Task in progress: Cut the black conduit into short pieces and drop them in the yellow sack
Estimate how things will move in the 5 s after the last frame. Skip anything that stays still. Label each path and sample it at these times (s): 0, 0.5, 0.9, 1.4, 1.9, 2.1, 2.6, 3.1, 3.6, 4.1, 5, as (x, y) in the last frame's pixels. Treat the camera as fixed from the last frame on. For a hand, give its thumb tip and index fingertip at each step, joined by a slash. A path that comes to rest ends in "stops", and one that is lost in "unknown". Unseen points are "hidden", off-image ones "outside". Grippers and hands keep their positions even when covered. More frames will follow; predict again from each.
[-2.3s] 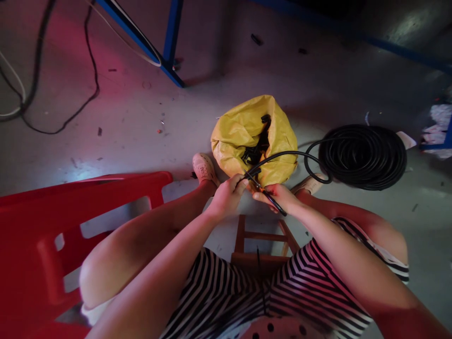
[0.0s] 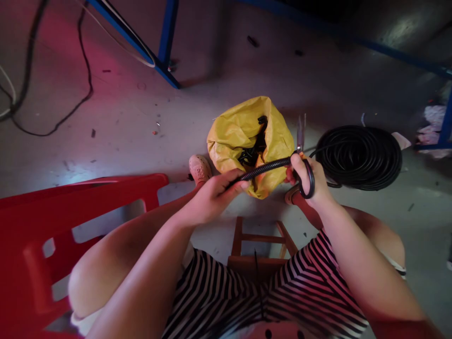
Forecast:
black-handled scissors: (301, 156) (275, 185) (271, 189) (272, 186) (270, 188) (269, 190) (266, 190) (263, 195) (266, 193) (263, 193) (265, 188)
black corrugated conduit: (258, 170) (255, 166) (255, 170) (255, 168) (254, 174) (251, 172) (249, 168) (254, 181) (253, 177) (251, 177) (246, 182)
left hand: (249, 183)/(245, 191) (246, 177)/(241, 185) (248, 180)/(249, 184) (248, 179)/(249, 180) (248, 187)/(251, 185) (246, 187)/(249, 180) (247, 176)/(246, 175) (250, 187)/(250, 189) (250, 183)/(252, 186) stops
right hand: (290, 156)/(289, 171) (262, 189)/(266, 191) (258, 195)/(266, 195) (259, 192)/(266, 194) (257, 194)/(264, 196) (255, 192)/(265, 199) (250, 195)/(255, 198) (249, 198)/(257, 202) (251, 198)/(259, 203) (251, 198)/(259, 204) (252, 195)/(263, 200)

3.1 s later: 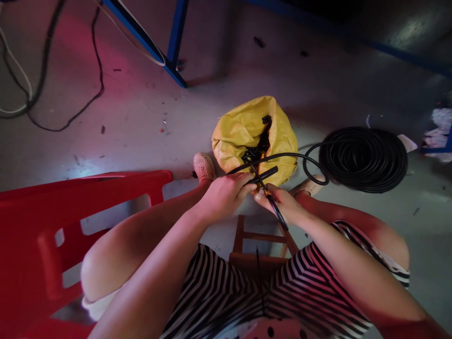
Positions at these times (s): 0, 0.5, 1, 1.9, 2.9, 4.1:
black-handled scissors: (266, 193) (269, 191) (266, 191) (268, 186) (308, 165) (286, 180)
black corrugated conduit: (257, 179) (257, 175) (254, 175) (249, 179) (260, 160) (264, 166)
left hand: (253, 185)/(253, 186) (254, 180)/(255, 183) (253, 181)/(255, 183) (254, 183)/(254, 183) (252, 172)/(255, 170) (255, 177)/(259, 168)
right hand: (253, 195)/(260, 199) (254, 195)/(262, 200) (254, 195)/(261, 202) (255, 192)/(266, 198) (292, 165)/(288, 168) (273, 190)/(269, 185)

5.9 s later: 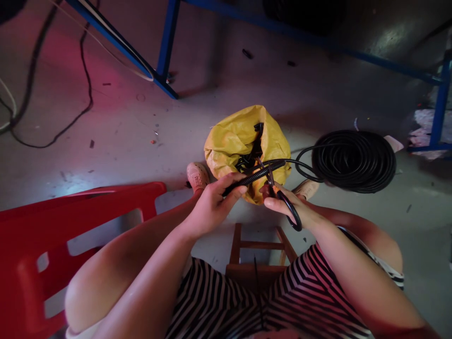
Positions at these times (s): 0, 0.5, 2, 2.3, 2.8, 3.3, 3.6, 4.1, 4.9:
black-handled scissors: (275, 189) (274, 188) (264, 200) (263, 198) (263, 194) (303, 166) (285, 182) (269, 198) (271, 195)
black corrugated conduit: (255, 176) (250, 171) (250, 184) (246, 183) (241, 186) (257, 193) (249, 172) (252, 178) (253, 180)
left hand: (245, 188)/(249, 179) (241, 183)/(246, 180) (246, 191)/(250, 183) (244, 190)/(248, 182) (244, 191)/(247, 185) (254, 200)/(251, 205) (241, 185)/(245, 179) (245, 188)/(249, 183) (246, 189)/(249, 184)

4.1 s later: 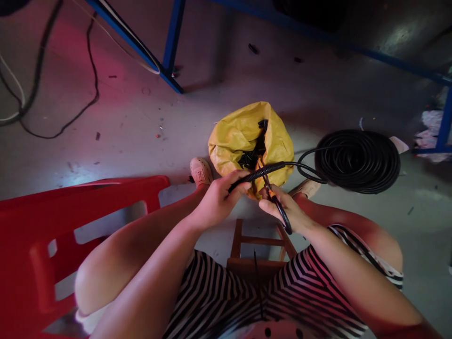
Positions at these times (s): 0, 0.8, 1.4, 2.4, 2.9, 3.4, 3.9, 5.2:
black corrugated conduit: (256, 174) (257, 176) (255, 176) (260, 181) (257, 182) (258, 183) (257, 181) (246, 181)
right hand: (258, 202)/(266, 202) (261, 199)/(266, 200) (265, 195)/(268, 203) (258, 200)/(263, 200) (255, 203)/(262, 201) (255, 207)/(262, 201) (255, 202)/(266, 204) (250, 203)/(268, 207)

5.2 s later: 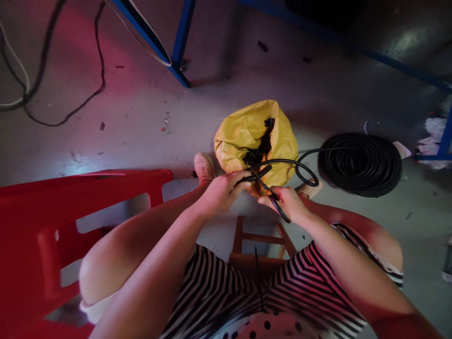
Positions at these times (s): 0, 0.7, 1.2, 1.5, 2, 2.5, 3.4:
black-handled scissors: (269, 193) (268, 193) (269, 192) (280, 188) (277, 198) (292, 182) (292, 181)
black corrugated conduit: (252, 178) (255, 183) (251, 185) (249, 181) (254, 182) (266, 188) (266, 185)
left hand: (248, 183)/(253, 178) (253, 188)/(258, 183) (252, 187)/(255, 184) (254, 186)/(257, 179) (257, 189)/(262, 183) (268, 193)/(270, 193) (268, 192)/(265, 197)
right hand: (255, 199)/(272, 205) (256, 198)/(260, 196) (256, 196)/(270, 200) (264, 195)/(277, 193) (259, 205)/(275, 195) (269, 194)/(272, 184) (267, 191)/(275, 184)

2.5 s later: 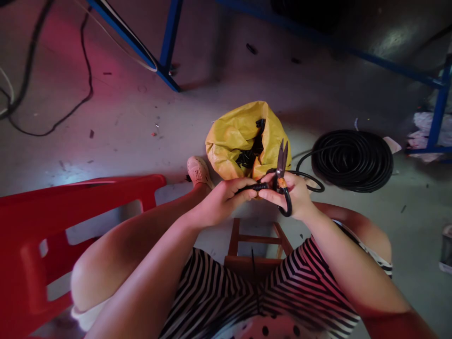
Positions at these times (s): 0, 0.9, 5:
black-handled scissors: (281, 181) (281, 179) (349, 177)
right hand: (258, 193)/(262, 183) (256, 191)/(264, 183) (351, 172)/(352, 175)

